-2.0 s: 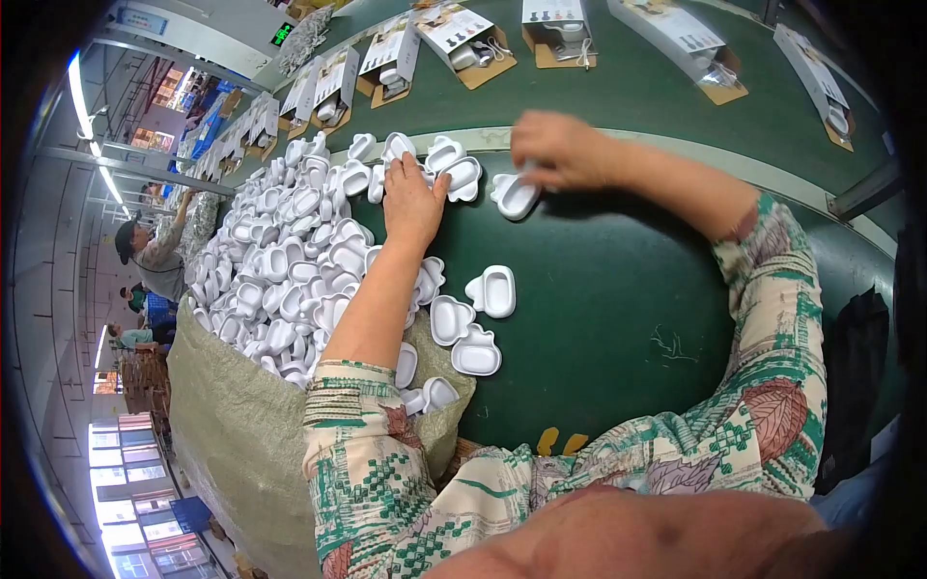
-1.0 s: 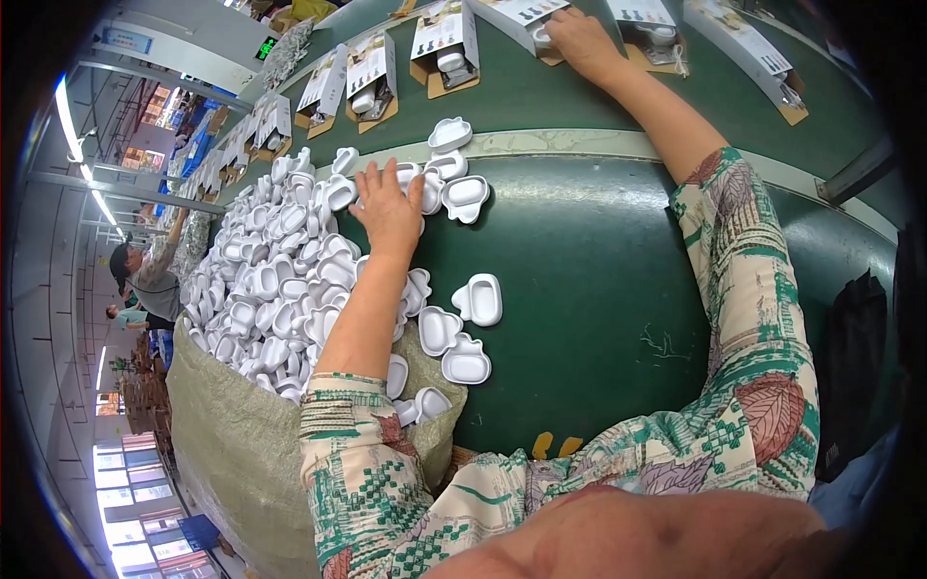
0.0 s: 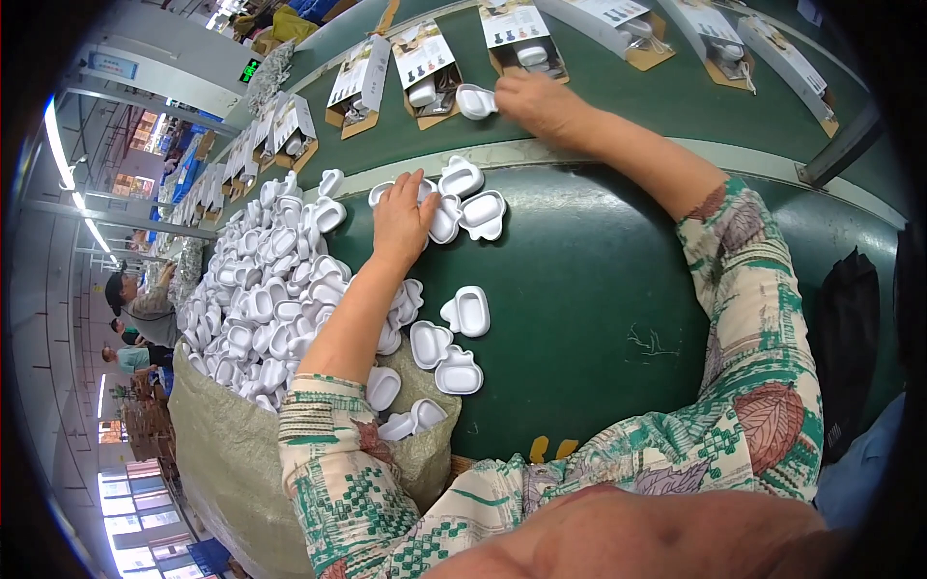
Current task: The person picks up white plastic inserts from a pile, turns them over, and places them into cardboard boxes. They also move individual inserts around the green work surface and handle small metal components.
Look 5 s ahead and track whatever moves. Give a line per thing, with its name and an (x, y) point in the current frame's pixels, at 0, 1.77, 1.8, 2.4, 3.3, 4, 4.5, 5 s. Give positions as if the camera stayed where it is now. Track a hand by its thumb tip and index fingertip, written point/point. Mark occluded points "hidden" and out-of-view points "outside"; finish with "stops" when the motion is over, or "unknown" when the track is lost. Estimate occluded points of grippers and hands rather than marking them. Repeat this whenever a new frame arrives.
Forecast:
white plastic insert: (461, 178) (638, 70) (641, 66) hidden hidden hidden hidden hidden
white plastic insert: (442, 217) (543, 215) stops
white plastic insert: hidden (539, 131) (539, 131) (539, 131) (568, 63) hidden hidden hidden
white plastic insert: (382, 195) (513, 114) (519, 104) hidden hidden hidden hidden hidden
white plastic insert: hidden (530, 169) (530, 169) (530, 169) (530, 169) (530, 169) (521, 140) hidden
white plastic insert: hidden hidden hidden hidden (470, 154) (446, 90) hidden hidden
left hand: (435, 197)/(418, 172) (514, 137)/(509, 129) (517, 126)/(511, 118) (533, 66)/(522, 54) (509, 196)/(509, 188) (442, 95)/(438, 94) (466, 74)/(455, 66) (466, 342)/(469, 282)
right hand: (510, 120)/(504, 114) (651, 78)/(650, 73) (655, 72)/(657, 66) (580, 145)/(565, 133) (576, 66)/(572, 59) (516, 178)/(485, 163) (512, 157)/(509, 151) (623, 40)/(627, 32)

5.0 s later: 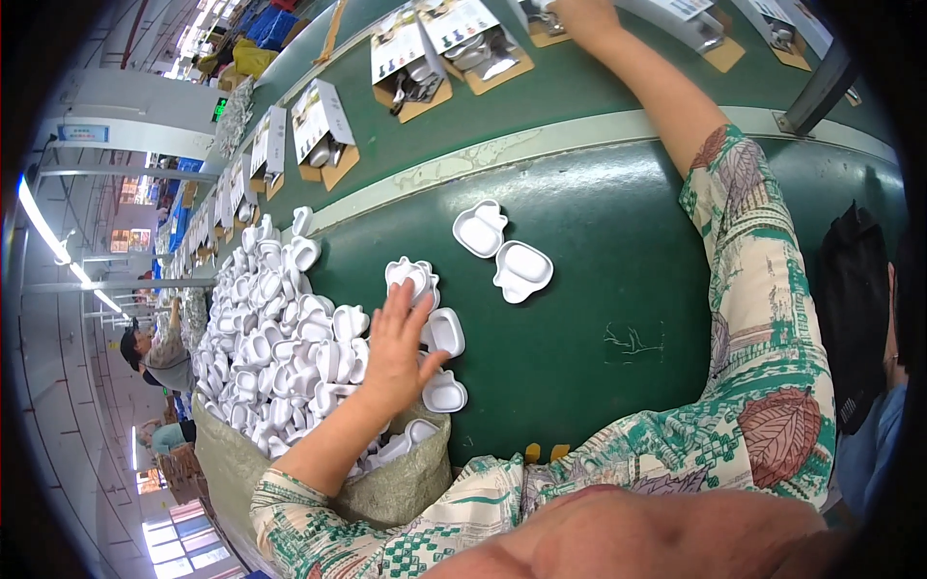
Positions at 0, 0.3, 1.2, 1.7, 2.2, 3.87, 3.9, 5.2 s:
white plastic insert: (521, 271) (521, 271) (521, 271) (521, 271) (521, 271) (521, 271) (521, 271) (464, 113)
white plastic insert: (479, 227) (479, 227) (489, 139) (582, 37) hidden hidden hidden hidden
white plastic insert: (445, 331) (449, 255) (440, 196) (440, 196) (440, 196) hidden hidden hidden
white plastic insert: (410, 278) (410, 217) (401, 152) (478, 80) hidden hidden hidden hidden
left hand: (439, 355)/(429, 299) (448, 277)/(442, 232) (405, 168)/(398, 167) (473, 93)/(461, 96) (478, 72)/(465, 59) (457, 66)/(443, 58) (453, 62)/(437, 52) (437, 170)/(414, 144)
right hand: (557, 10)/(560, 1) (562, 6)/(562, 0) (523, 160)/(513, 153) (602, 53)/(588, 46) (582, 30)/(579, 25) (548, 19)/(546, 13) (552, 15)/(551, 9) (504, 109)/(497, 102)

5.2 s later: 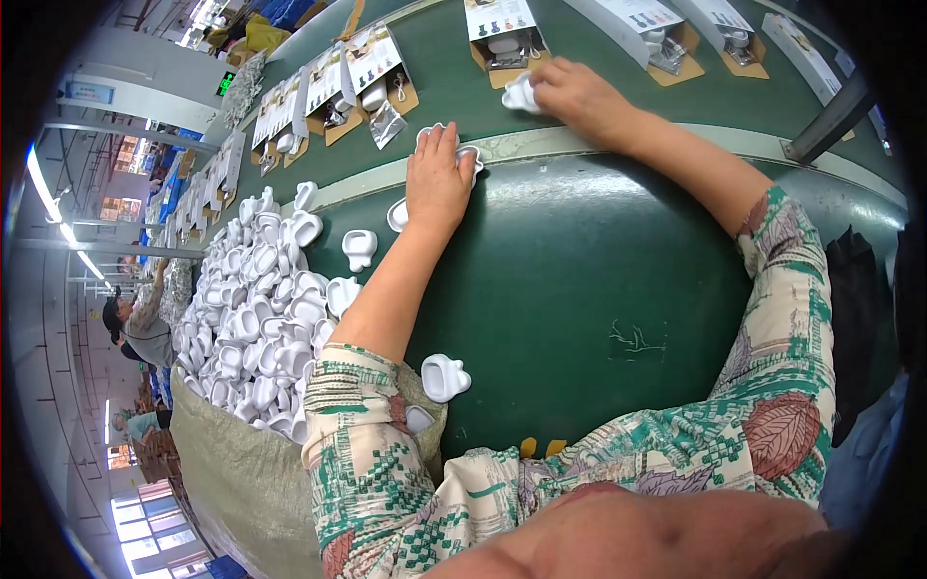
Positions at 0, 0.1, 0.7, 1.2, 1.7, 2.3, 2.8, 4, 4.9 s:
white plastic insert: (521, 94) (519, 62) hidden hidden hidden hidden hidden hidden hidden
white plastic insert: (466, 159) (468, 160) (455, 178) (514, 60) hidden hidden hidden hidden hidden
white plastic insert: (432, 138) (440, 137) (461, 127) (461, 127) (540, 112) (544, 46) hidden hidden hidden
white plastic insert: (398, 216) (398, 216) (410, 215) (419, 215) (409, 132) hidden hidden hidden hidden
white plastic insert: hidden hidden hidden hidden hidden hidden hidden (465, 179) (475, 158)
left hand: (469, 154)/(449, 126) (470, 152)/(450, 122) (429, 152)/(433, 137) (441, 225)/(424, 209) (410, 155)/(407, 151) (436, 61)/(432, 57) (286, 208)/(264, 206) (458, 149)/(460, 137) (449, 197)/(445, 171)
right hand: (547, 103)/(540, 95) (541, 77)/(537, 70) (481, 182)/(476, 174) (538, 66)/(533, 60) (558, 129)/(558, 114) (566, 57)/(560, 53) (511, 94)/(505, 86) (496, 186)/(494, 178) (550, 62)/(543, 54)

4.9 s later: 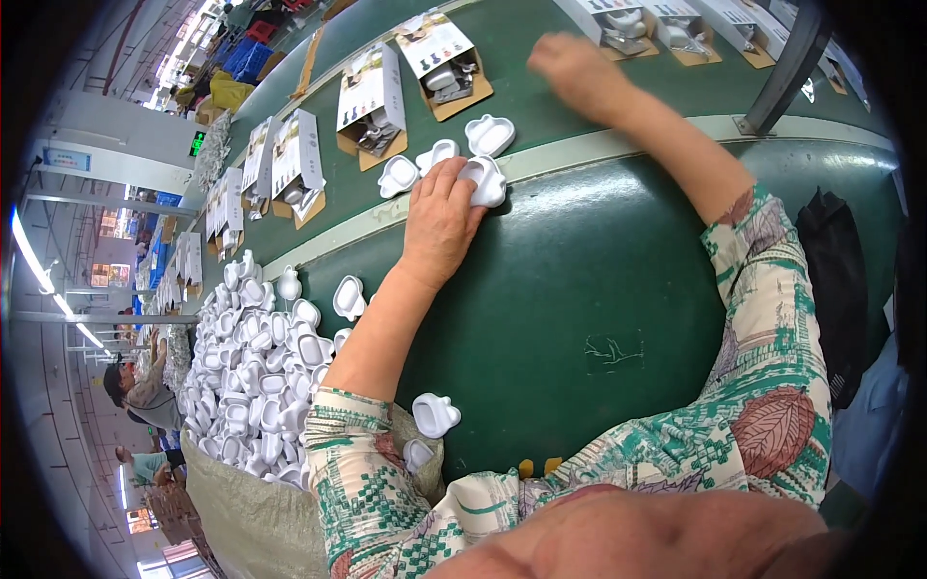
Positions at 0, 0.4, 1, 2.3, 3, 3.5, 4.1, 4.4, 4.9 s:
white plastic insert: (490, 136) (503, 107) (511, 39) hidden hidden hidden hidden hidden hidden
white plastic insert: (398, 177) (404, 123) (407, 104) hidden hidden hidden hidden hidden hidden
white plastic insert: hidden (427, 167) (427, 167) (350, 224) (249, 202) hidden hidden hidden hidden
white plastic insert: (484, 181) (430, 201) (430, 201) (430, 201) (392, 218) (370, 204) (380, 95) hidden hidden
white plastic insert: hidden hidden hidden hidden hidden hidden hidden (304, 301) (286, 284)
white plastic insert: hidden hidden hidden hidden hidden hidden hidden (275, 353) (241, 340)
left hand: (478, 212)/(473, 185) (406, 142)/(394, 126) (453, 132)/(442, 125) (362, 140)/(347, 136) (344, 285)/(335, 281) (334, 267)/(327, 264) (257, 345)/(242, 334) (271, 273)/(259, 259) (262, 304)/(252, 283)
right hand: (551, 72)/(543, 65) (525, 112)/(521, 107) (533, 29)/(534, 24) (436, 174)/(431, 163) (335, 144)/(330, 140) (344, 262)/(330, 250) (341, 118)/(335, 112) (309, 286)/(282, 279) (306, 298)/(295, 284)

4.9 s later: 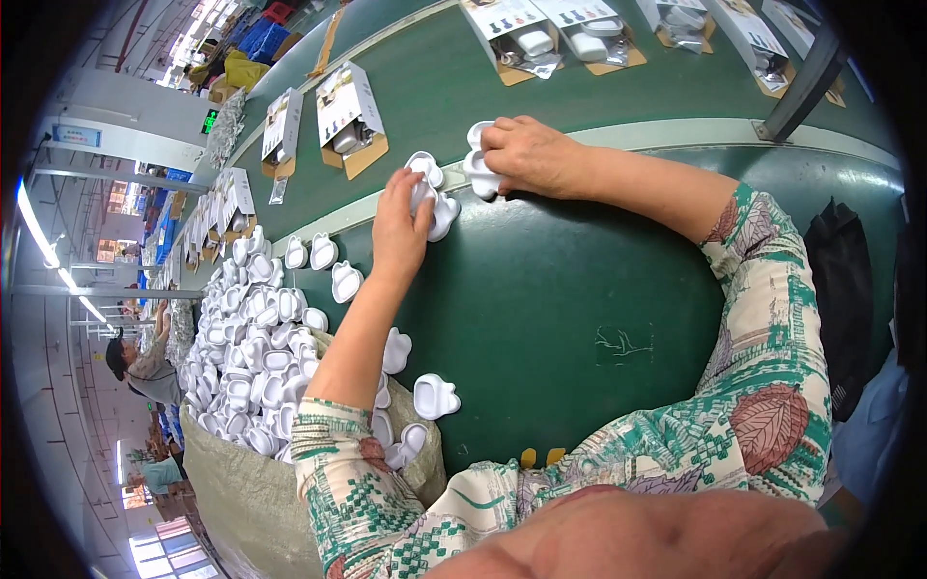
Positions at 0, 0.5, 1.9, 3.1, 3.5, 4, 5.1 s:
white plastic insert: (482, 171) (563, 42) hidden hidden hidden hidden hidden
white plastic insert: (423, 169) (398, 183) (466, 144) (447, 65) hidden hidden hidden
white plastic insert: (439, 214) (411, 224) (416, 165) (416, 165) (406, 177) (395, 191) hidden
white plastic insert: hidden hidden hidden (360, 206) (394, 123) hidden hidden
left hand: (429, 199)/(417, 172) (414, 244)/(399, 225) (410, 193)/(404, 176) (358, 229)/(360, 213) (390, 135)/(388, 130) (300, 209)/(285, 190) (363, 298)/(347, 265)
right hand: (506, 191)/(497, 171) (577, 50)/(580, 41) (481, 162)/(481, 148) (442, 86)/(453, 74) (489, 156)/(491, 146) (459, 186)/(453, 181) (383, 241)/(371, 229)

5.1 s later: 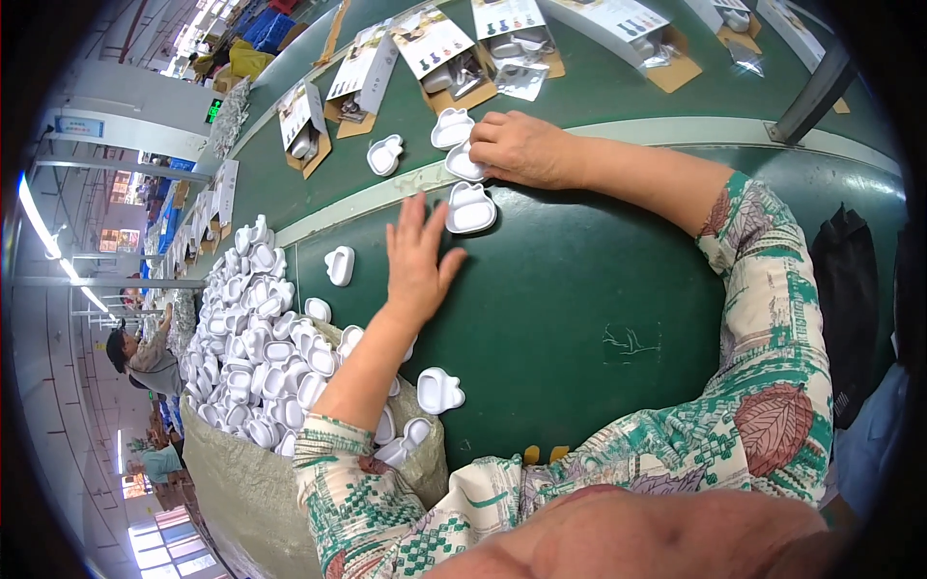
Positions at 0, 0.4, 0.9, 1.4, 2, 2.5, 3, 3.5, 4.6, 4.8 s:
white plastic insert: (452, 129) (452, 129) (559, 106) hidden hidden hidden hidden hidden hidden hidden
white plastic insert: (469, 208) (480, 222) (476, 216) (418, 139) (470, 67) hidden hidden hidden hidden hidden
white plastic insert: (384, 155) (384, 155) (384, 155) (384, 155) (562, 90) (574, 35) hidden hidden hidden hidden
white plastic insert: (465, 161) (457, 163) (451, 173) (451, 173) (451, 173) (451, 173) (451, 173) (393, 186) (413, 88) hidden
white plastic insert: hidden hidden hidden hidden hidden hidden hidden (355, 255) (436, 197) (428, 202)
white plastic insert: hidden hidden hidden hidden hidden hidden hidden (326, 244) (411, 168) (413, 170)
white plastic insert: hidden hidden hidden hidden hidden hidden hidden (293, 217) (293, 217) (363, 178)
left hand: (458, 252)/(443, 206) (465, 253)/(461, 209) (472, 246)/(471, 236) (414, 151)/(406, 151) (463, 76)/(458, 74) (469, 87)/(463, 75) (275, 283)/(258, 279) (338, 243)/(315, 236) (417, 171)/(389, 148) (389, 168)/(373, 149)
right hand: (494, 178)/(482, 161) (497, 180)/(491, 172) (575, 117)/(569, 103) (624, 35)/(622, 29) (579, 98)/(573, 93) (586, 44)/(588, 35) (501, 135)/(484, 122) (422, 188)/(417, 183) (433, 76)/(431, 72) (435, 118)/(423, 110)

